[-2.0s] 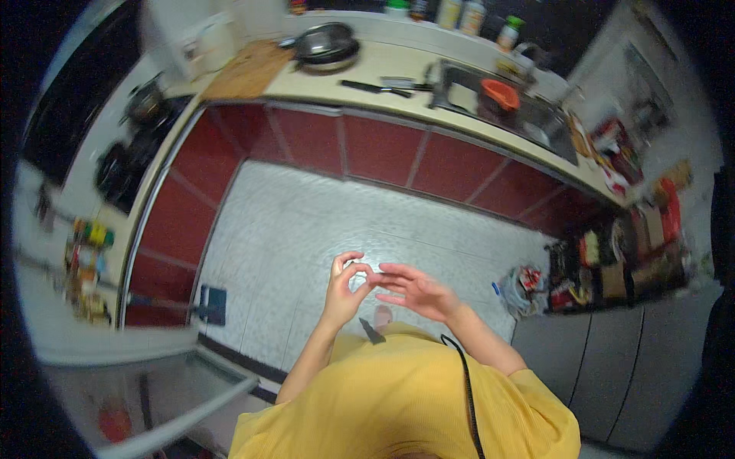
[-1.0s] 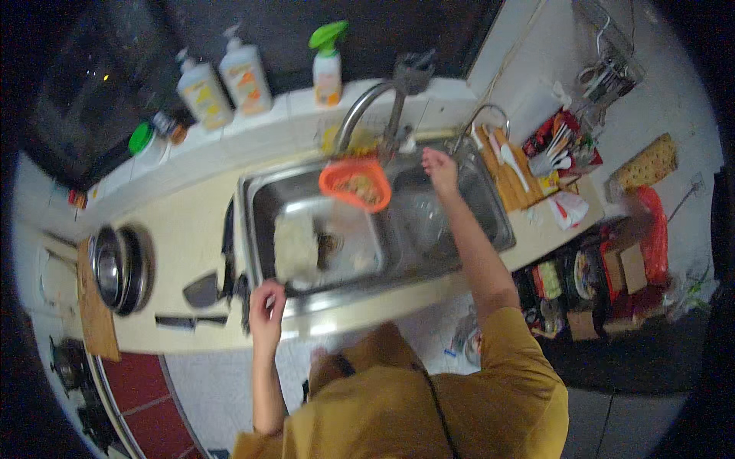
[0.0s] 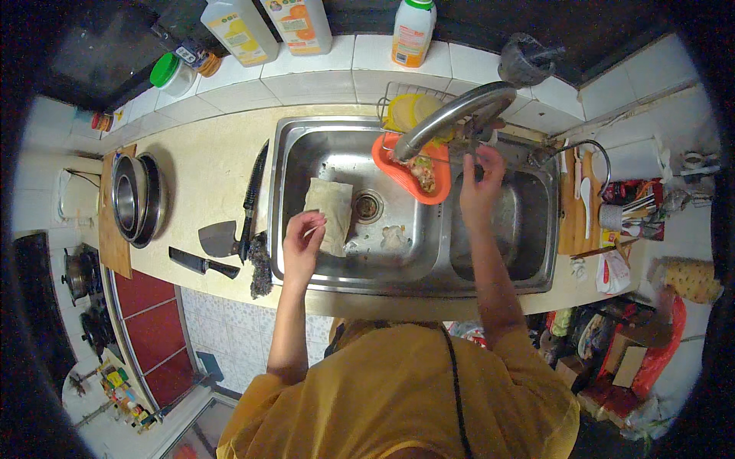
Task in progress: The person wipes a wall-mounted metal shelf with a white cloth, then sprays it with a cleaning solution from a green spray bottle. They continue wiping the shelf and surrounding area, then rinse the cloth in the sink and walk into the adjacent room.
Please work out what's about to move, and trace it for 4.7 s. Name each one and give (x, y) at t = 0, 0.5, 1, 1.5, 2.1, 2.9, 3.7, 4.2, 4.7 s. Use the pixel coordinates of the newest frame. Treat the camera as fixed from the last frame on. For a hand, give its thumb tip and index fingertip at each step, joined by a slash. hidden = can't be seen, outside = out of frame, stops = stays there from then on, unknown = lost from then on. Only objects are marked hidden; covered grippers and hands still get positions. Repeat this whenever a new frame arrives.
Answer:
left hand: (323, 230)/(319, 217) (318, 238)/(315, 228) (367, 176)/(363, 163) (381, 147)/(402, 154) (386, 139)/(397, 147) (402, 217)/(396, 192) (470, 257)/(485, 237) (524, 314)/(550, 300) (322, 373)/(310, 360)
right hand: (481, 157)/(493, 151) (500, 122)/(502, 116) (393, 174)/(392, 159) (393, 186)/(385, 165) (390, 180)/(385, 153) (504, 107)/(494, 110) (533, 244)/(529, 209) (563, 240)/(554, 217) (421, 259)/(413, 216)

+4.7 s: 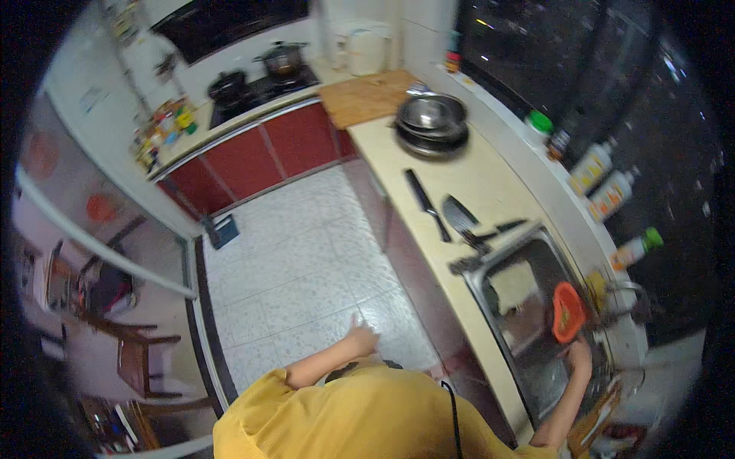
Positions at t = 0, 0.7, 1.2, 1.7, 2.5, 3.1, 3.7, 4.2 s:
black smartphone: hidden (115, 418) (115, 418) (115, 418) (119, 421) (129, 428) (119, 423) (116, 419)
left hand: (374, 354)/(376, 337) (256, 368)/(253, 367) (322, 391)/(326, 390) (180, 390)/(182, 390) (124, 412)/(131, 426) (131, 429)/(139, 431) (123, 416)/(126, 426) (151, 355)/(158, 362)
right hand: (556, 344)/(570, 321) (239, 218)/(232, 223) (163, 291)/(162, 295) (98, 293)/(97, 296) (74, 288)/(75, 288) (78, 288)/(78, 288) (73, 286)/(74, 286) (72, 283)/(73, 285)

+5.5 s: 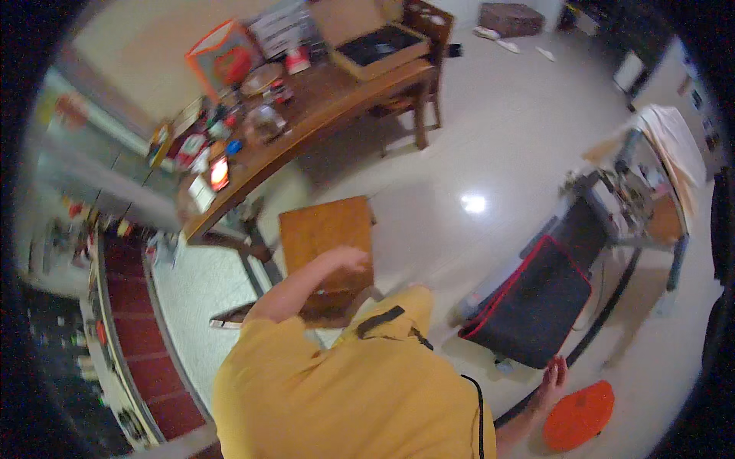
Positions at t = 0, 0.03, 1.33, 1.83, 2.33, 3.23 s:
left hand: (372, 267)/(375, 260) (369, 266)/(371, 259) (497, 96)/(496, 98) (563, 48)/(562, 50) (577, 67)/(577, 68) (647, 104)/(646, 105)
right hand: (556, 371)/(562, 361) (559, 359)/(564, 349) (610, 90)/(609, 90) (590, 145)/(588, 146) (641, 115)/(640, 117) (665, 153)/(664, 154)

